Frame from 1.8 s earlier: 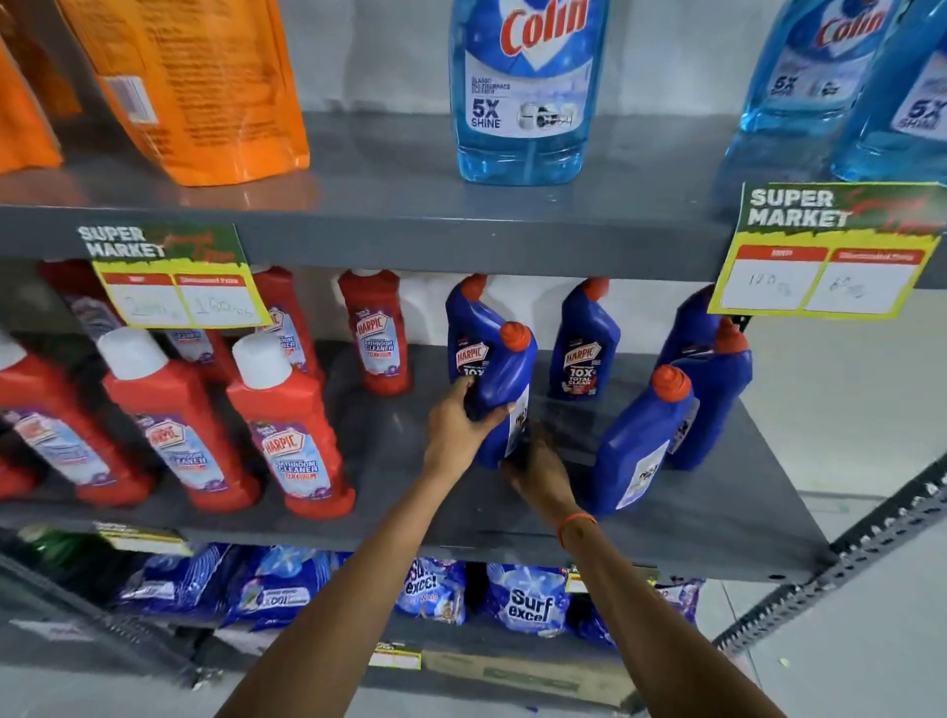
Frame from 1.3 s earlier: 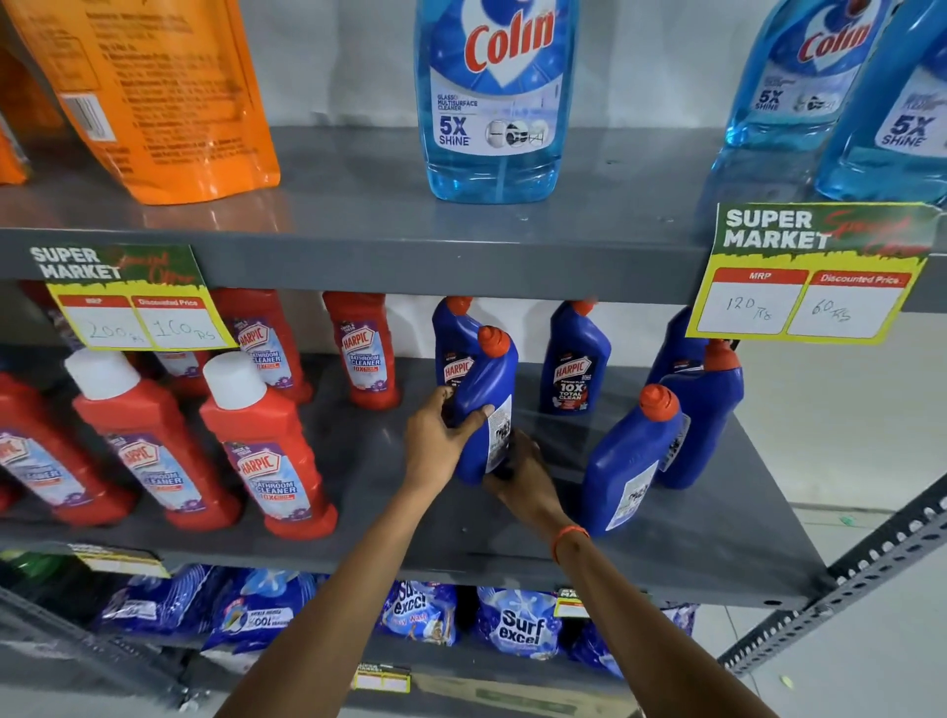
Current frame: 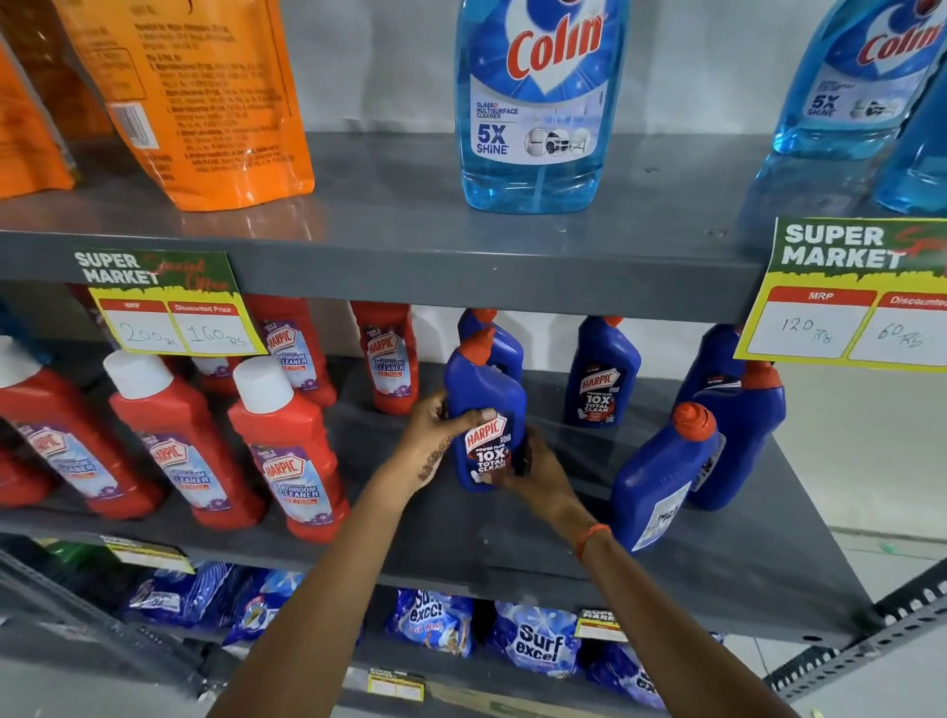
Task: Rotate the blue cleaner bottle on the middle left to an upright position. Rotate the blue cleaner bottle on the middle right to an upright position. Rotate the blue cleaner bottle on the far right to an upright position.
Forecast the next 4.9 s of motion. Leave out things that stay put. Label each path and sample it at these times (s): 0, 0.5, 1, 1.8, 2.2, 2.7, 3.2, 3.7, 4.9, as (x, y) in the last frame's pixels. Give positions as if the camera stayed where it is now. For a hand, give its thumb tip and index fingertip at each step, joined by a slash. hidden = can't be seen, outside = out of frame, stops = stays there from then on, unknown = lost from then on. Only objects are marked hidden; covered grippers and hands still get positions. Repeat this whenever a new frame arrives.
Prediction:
blue Harpic cleaner bottle: (663, 480) (663, 480) (663, 480) (654, 478) (637, 454) (658, 472) (633, 435) (628, 453) (625, 463)
left hand: (492, 417)/(484, 390) (486, 432)/(483, 404) (495, 420)/(440, 363) (679, 487)/(643, 441) (656, 451)/(631, 429) (644, 422)/(653, 406) (638, 429)/(635, 403) (610, 457)/(606, 427) (737, 440)/(714, 384)
right hand: (483, 480)/(505, 435) (480, 480)/(501, 450) (506, 455)/(538, 415) (669, 517)/(670, 488) (662, 496)/(642, 493) (667, 464)/(603, 486) (642, 447)/(618, 445) (627, 479)/(638, 450) (696, 480)/(718, 464)

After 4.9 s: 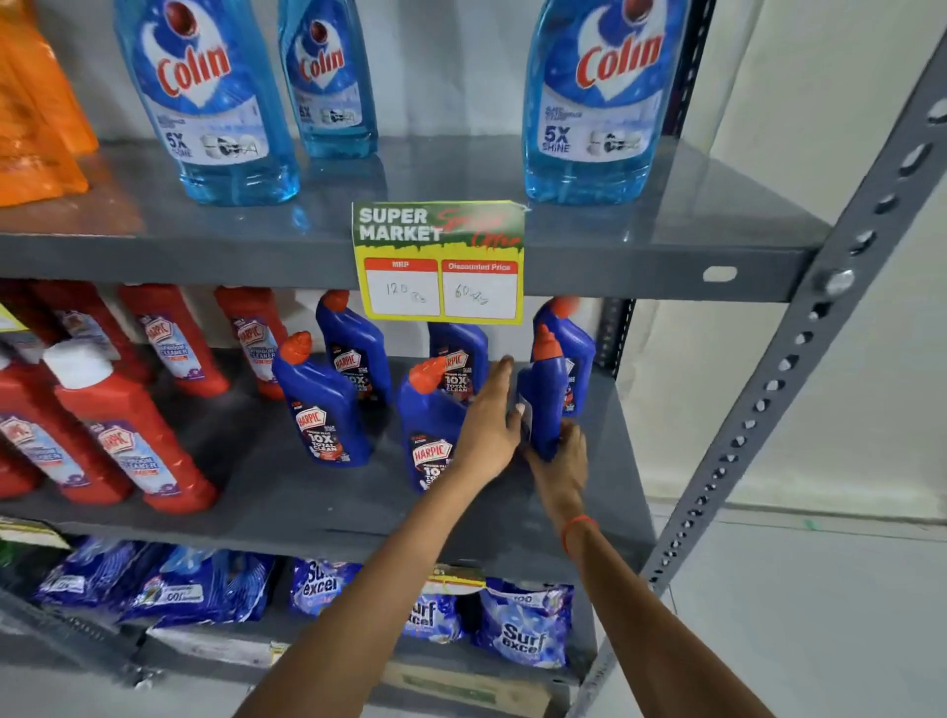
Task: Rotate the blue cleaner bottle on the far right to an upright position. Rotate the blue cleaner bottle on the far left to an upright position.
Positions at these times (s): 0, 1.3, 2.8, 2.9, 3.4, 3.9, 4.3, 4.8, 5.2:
blue Harpic cleaner bottle: (432, 429) (432, 429) (432, 429) (432, 429) (432, 429) (432, 429) (446, 435) (453, 462) (474, 464)
blue Harpic cleaner bottle: (543, 392) (567, 414) (574, 475) (576, 480) stops
left hand: (520, 404)/(509, 356) (571, 374)/(570, 361) (561, 513)/(549, 490) (562, 520)/(548, 496) (563, 524)/(543, 492) (391, 467)/(366, 457) (417, 475)/(419, 457) (413, 515)/(413, 489) (325, 442)/(315, 403)
right hand: (519, 445)/(545, 431) (564, 464)/(582, 430) (603, 545)/(589, 509) (601, 552)/(588, 514) (590, 546)/(594, 516) (467, 490)/(467, 484) (459, 455)/(464, 457) (455, 498)/(454, 496) (327, 432)/(343, 405)

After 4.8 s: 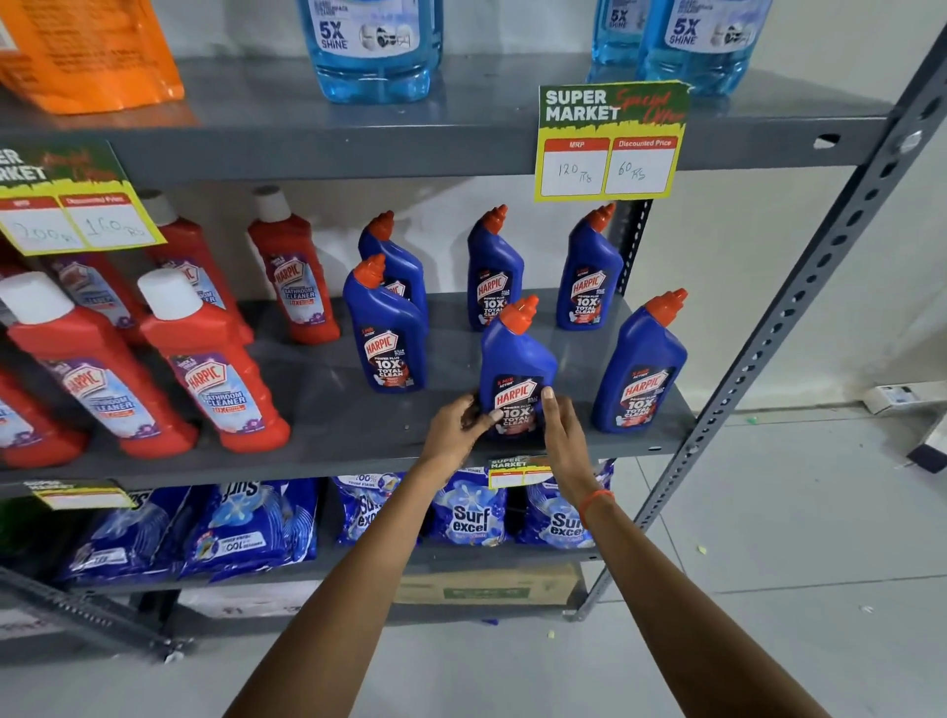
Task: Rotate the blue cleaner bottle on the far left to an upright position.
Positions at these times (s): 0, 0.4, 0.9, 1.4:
blue Harpic cleaner bottle: (386, 329) (386, 329) (386, 326) (378, 372)
left hand: (502, 414)/(489, 398) (442, 346)/(415, 316) (374, 351)/(367, 344) (364, 403)/(359, 397)
right hand: (546, 390)/(534, 394) (470, 324)/(473, 302) (404, 344)/(416, 335) (399, 401)/(405, 389)

